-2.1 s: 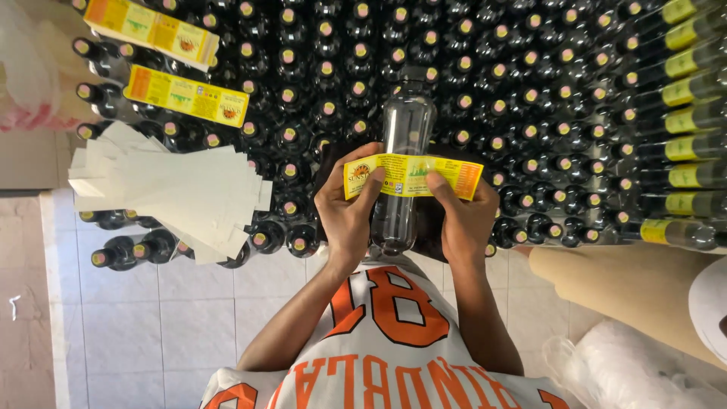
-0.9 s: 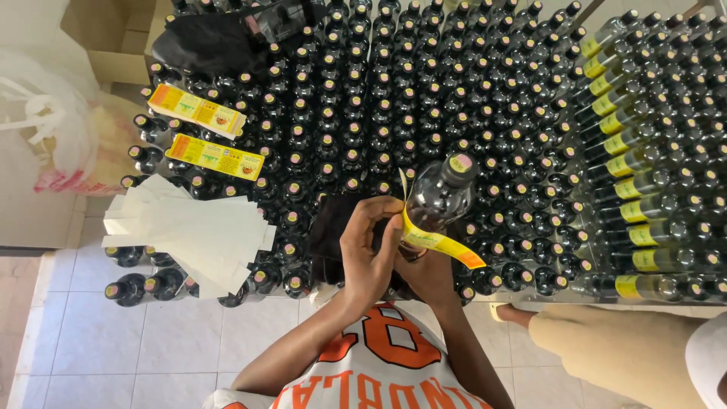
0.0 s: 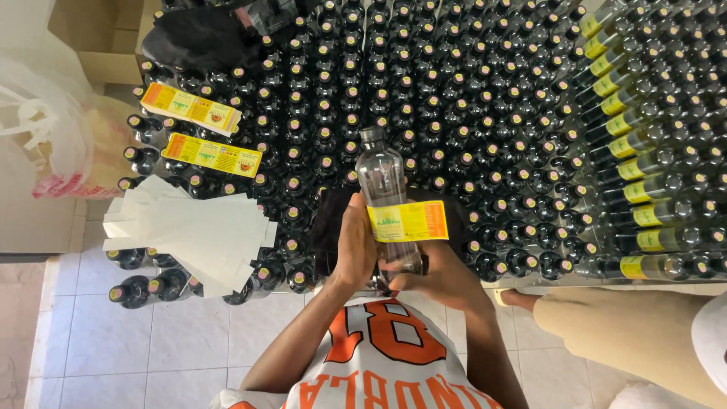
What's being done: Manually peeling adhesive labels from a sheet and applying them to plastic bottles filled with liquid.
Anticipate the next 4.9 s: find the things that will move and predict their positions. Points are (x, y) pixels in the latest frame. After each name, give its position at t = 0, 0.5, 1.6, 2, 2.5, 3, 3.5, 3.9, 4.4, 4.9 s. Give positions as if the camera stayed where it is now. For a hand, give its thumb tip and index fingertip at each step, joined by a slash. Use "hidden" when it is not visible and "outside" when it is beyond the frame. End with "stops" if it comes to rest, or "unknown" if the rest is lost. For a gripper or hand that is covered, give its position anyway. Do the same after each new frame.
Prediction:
clear plastic bottle with black cap: (389, 207) (401, 205) (414, 193) (419, 193) (416, 196) (430, 190) (461, 204) (513, 234) (680, 285) (661, 232)
yellow adhesive label: (400, 222) (409, 222) (420, 214) (425, 209) (425, 212) (440, 206) (467, 215) (506, 251) (647, 276) (646, 230)
left hand: (356, 195)/(391, 177) (414, 233)/(384, 181) (436, 229)/(401, 179) (433, 211)/(419, 172) (430, 210)/(416, 183) (455, 221)/(442, 184) (461, 206)/(452, 183) (521, 277)/(508, 225) (632, 308)/(658, 246) (463, 231)/(461, 211)
right hand: (387, 272)/(397, 219) (402, 250)/(427, 188) (406, 244)/(462, 196) (413, 239)/(467, 200) (417, 239)/(464, 206) (428, 233)/(480, 205) (450, 240)/(514, 214) (570, 289)/(581, 241) outside (675, 230)/(686, 226)

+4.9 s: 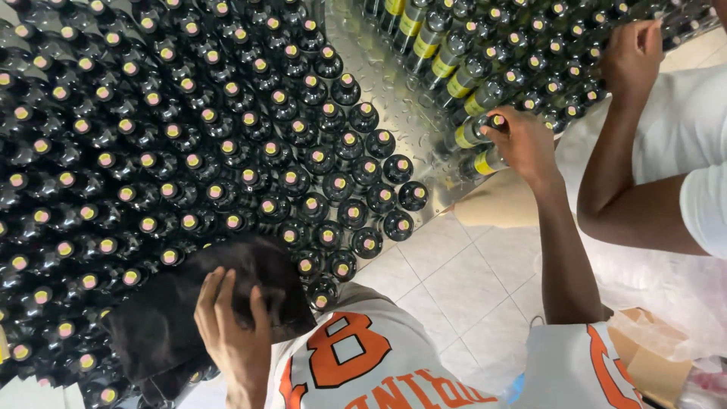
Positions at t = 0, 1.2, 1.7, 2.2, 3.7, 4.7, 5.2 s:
clear plastic bottle with black cap: (476, 132) hidden hidden hidden (471, 149) stops
yellow adhesive label: (465, 136) hidden hidden hidden (460, 155) stops
clear plastic bottle with black cap: hidden outside outside hidden (181, 311) (185, 308) (125, 347)
left hand: (253, 287)/(234, 273) (221, 349)/(201, 336) (172, 390)/(152, 378) (130, 370)/(108, 359) (143, 373)/(138, 357) (132, 385)/(124, 369) outside/(54, 363)
right hand: (483, 127)/(492, 115) (321, 15)/outside outside unknown

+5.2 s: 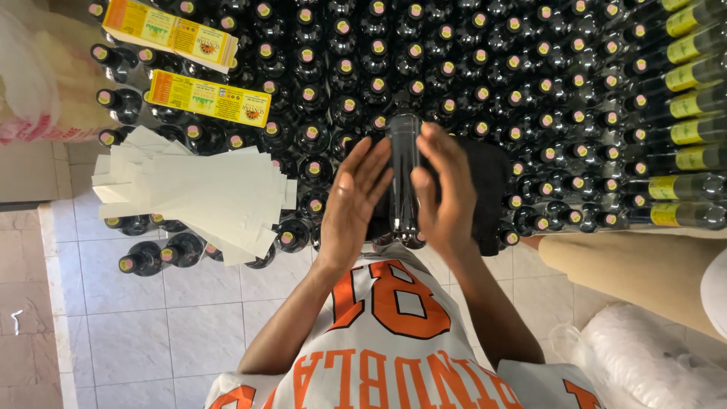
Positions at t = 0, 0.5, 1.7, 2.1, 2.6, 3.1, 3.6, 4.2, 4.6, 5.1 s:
yellow adhesive label: hidden hidden hidden hidden (211, 96) (215, 98) (436, 132) (490, 180) (468, 161) (507, 219)
white label backing paper: hidden hidden hidden hidden hidden hidden (446, 136) (489, 187) (524, 173) (517, 246)
left hand: (351, 182)/(374, 144) (453, 250)/(523, 156) (624, 268)/(650, 174) (573, 221)/(591, 136) (274, 126)/(246, 98) (257, 113)/(257, 106) (400, 156)/(395, 143) (478, 180)/(477, 167) (445, 162)/(445, 145) (512, 210)/(505, 163)
right hand: (416, 173)/(420, 133) (444, 266)/(469, 180) (701, 260)/(709, 136) (625, 193)/(565, 145) (539, 207)/(519, 199) (536, 210)/(516, 206) (476, 196)/(489, 174) (479, 183)/(482, 163) (539, 175)/(531, 176) (535, 208)/(528, 192)

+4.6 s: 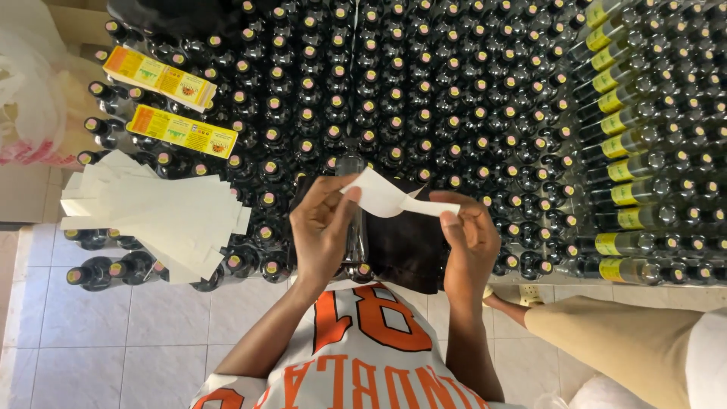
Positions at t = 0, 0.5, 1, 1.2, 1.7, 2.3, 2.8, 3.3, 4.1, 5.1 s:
yellow adhesive label: (381, 194) (406, 246) (420, 216) (422, 225) (328, 238) (368, 203) (341, 219) (342, 201) (355, 238) (358, 195)
white label backing paper: (425, 207) (413, 271) (412, 242) (387, 244) (327, 248) (126, 219) (122, 210) (122, 210) hidden hidden
left hand: (357, 193)/(360, 179) (409, 237)/(401, 195) (412, 270)/(419, 216) (410, 257)/(414, 208) (311, 228)/(342, 216) (78, 212)/(71, 198) (335, 251)/(327, 219) (309, 211)/(311, 205) (331, 235)/(325, 237) (333, 185)/(331, 174)
right hand: (439, 210)/(438, 212) (432, 239)/(432, 225) (448, 232)/(447, 228) (402, 239)/(402, 234) (343, 246)/(332, 241) (414, 219)/(408, 216) (382, 244)/(382, 239) (357, 247)/(348, 241) (370, 239)/(380, 236) (376, 196)/(379, 195)

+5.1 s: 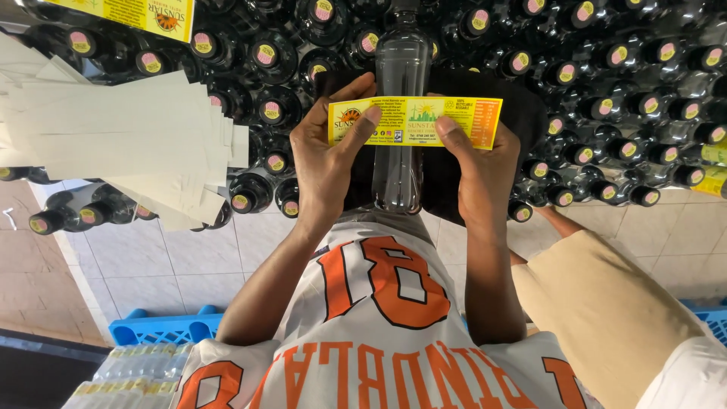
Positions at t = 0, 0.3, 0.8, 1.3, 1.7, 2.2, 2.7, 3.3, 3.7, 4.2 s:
clear plastic bottle with black cap: (400, 111) (400, 111) (400, 111) (400, 111) (400, 111) (400, 111) (398, 109) (488, 92) (522, 110) (513, 124)
yellow adhesive label: (413, 122) (413, 120) (412, 121) (411, 121) (412, 122) (411, 122) (406, 119) (469, 140) (492, 161) (480, 178)
left hand: (376, 112)/(368, 83) (374, 110)/(367, 82) (374, 112)/(368, 87) (372, 112)/(369, 89) (373, 111)/(368, 87) (373, 111)/(368, 91) (383, 111)/(372, 115) (468, 146)/(444, 145) (475, 152)/(431, 90) (459, 185)/(460, 170)
right hand: (440, 121)/(442, 114) (439, 121)/(441, 117) (439, 121)/(439, 112) (437, 121)/(435, 112) (437, 122)/(436, 114) (437, 121)/(433, 112) (420, 117)/(430, 116) (418, 201)/(427, 123) (417, 176)/(460, 120) (403, 161)/(445, 126)

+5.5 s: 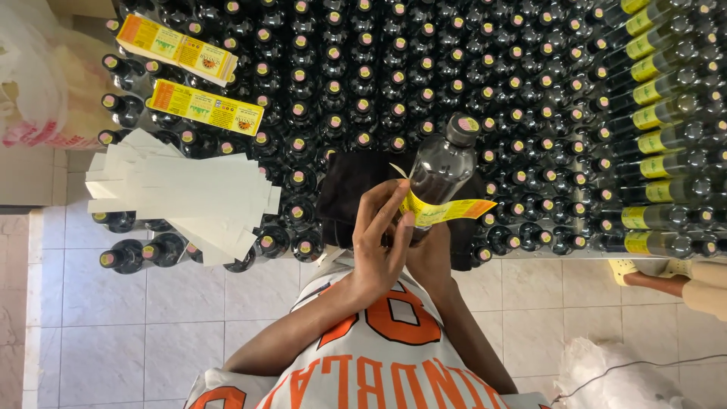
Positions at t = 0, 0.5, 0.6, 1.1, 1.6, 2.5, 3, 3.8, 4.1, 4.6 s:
clear plastic bottle with black cap: (437, 182) (427, 184) (424, 186) (400, 202) (388, 203) (369, 211) (386, 205) (394, 198) (402, 192) (426, 193)
yellow adhesive label: (429, 212) (433, 216) (432, 219) (420, 234) (404, 238) (382, 238) (395, 231) (399, 224) (408, 213) (434, 215)
left hand: (409, 215)/(406, 182) (428, 212)/(415, 172) (430, 216)/(417, 177) (424, 247)/(409, 204) (414, 254)/(397, 192) (379, 249)/(373, 186) (395, 248)/(357, 175) (409, 225)/(390, 176) (421, 221)/(385, 169) (445, 210)/(418, 161)
right hand: (384, 232)/(403, 204) (388, 227)/(418, 206) (395, 221)/(430, 199) (396, 226)/(432, 203) (356, 241)/(379, 221) (378, 266)/(378, 221) (386, 271)/(386, 241) (385, 252)/(424, 211) (399, 246)/(438, 209) (420, 244)/(462, 213)

